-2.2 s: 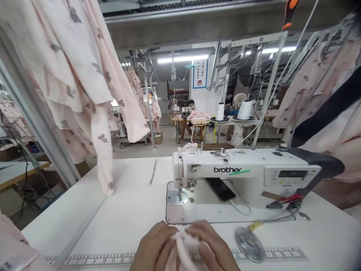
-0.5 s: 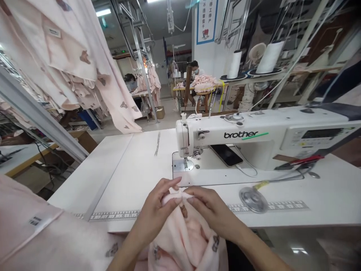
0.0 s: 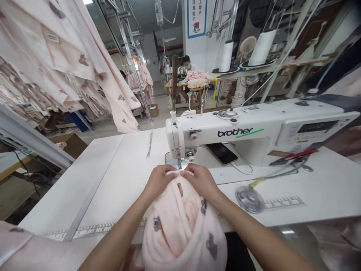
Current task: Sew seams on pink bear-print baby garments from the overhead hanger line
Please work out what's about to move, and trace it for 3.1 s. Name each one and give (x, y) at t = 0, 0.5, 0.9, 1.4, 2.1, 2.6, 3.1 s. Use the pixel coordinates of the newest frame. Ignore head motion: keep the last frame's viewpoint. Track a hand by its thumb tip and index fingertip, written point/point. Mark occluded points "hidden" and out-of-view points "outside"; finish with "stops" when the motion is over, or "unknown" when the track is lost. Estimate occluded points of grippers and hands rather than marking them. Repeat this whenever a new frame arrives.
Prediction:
pink bear-print baby garment: (182, 226) (184, 215) (184, 208) (182, 208) (183, 216) (185, 210) (184, 204)
left hand: (176, 172)/(179, 174) (177, 166)/(179, 169) (177, 163)/(179, 165) (175, 164)/(178, 164) (175, 161)/(175, 162) stops
right hand: (183, 171)/(185, 175) (187, 166)/(188, 167) (188, 165)/(188, 167) (188, 165)/(188, 168) (188, 163)/(188, 165) stops

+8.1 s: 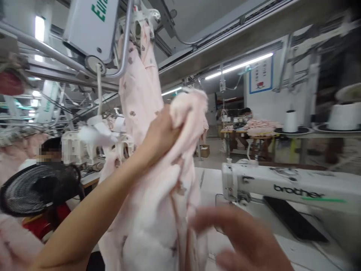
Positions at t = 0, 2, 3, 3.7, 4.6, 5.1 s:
pink bear-print baby garment: (166, 192) outside outside (235, 266) (238, 261) outside
left hand: (180, 125)/(175, 120) (243, 248)/(244, 245) (227, 228)/(227, 216) (228, 208)/(231, 211) (227, 205)/(230, 205) (227, 204)/(230, 201)

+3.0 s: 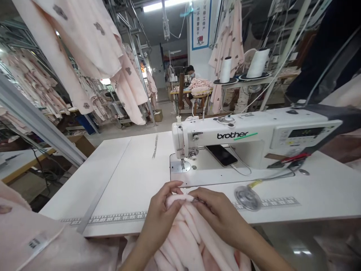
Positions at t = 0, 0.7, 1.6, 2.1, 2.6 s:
pink bear-print baby garment: (189, 241) (188, 212) (191, 205) (191, 218) (189, 221)
left hand: (181, 195)/(180, 182) (180, 167)/(183, 168) (179, 164)/(182, 163) (179, 163)/(181, 159) (179, 161)/(180, 157)
right hand: (193, 199)/(185, 203) (189, 168)/(190, 170) (191, 164)/(192, 166) (192, 164)/(192, 164) (191, 161)/(192, 164)

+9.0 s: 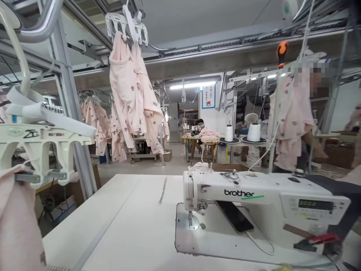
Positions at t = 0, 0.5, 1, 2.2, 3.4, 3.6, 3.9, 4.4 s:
pink bear-print baby garment: (17, 230) (17, 230) outside (194, 261) (192, 253) (192, 259) (192, 265) (193, 256)

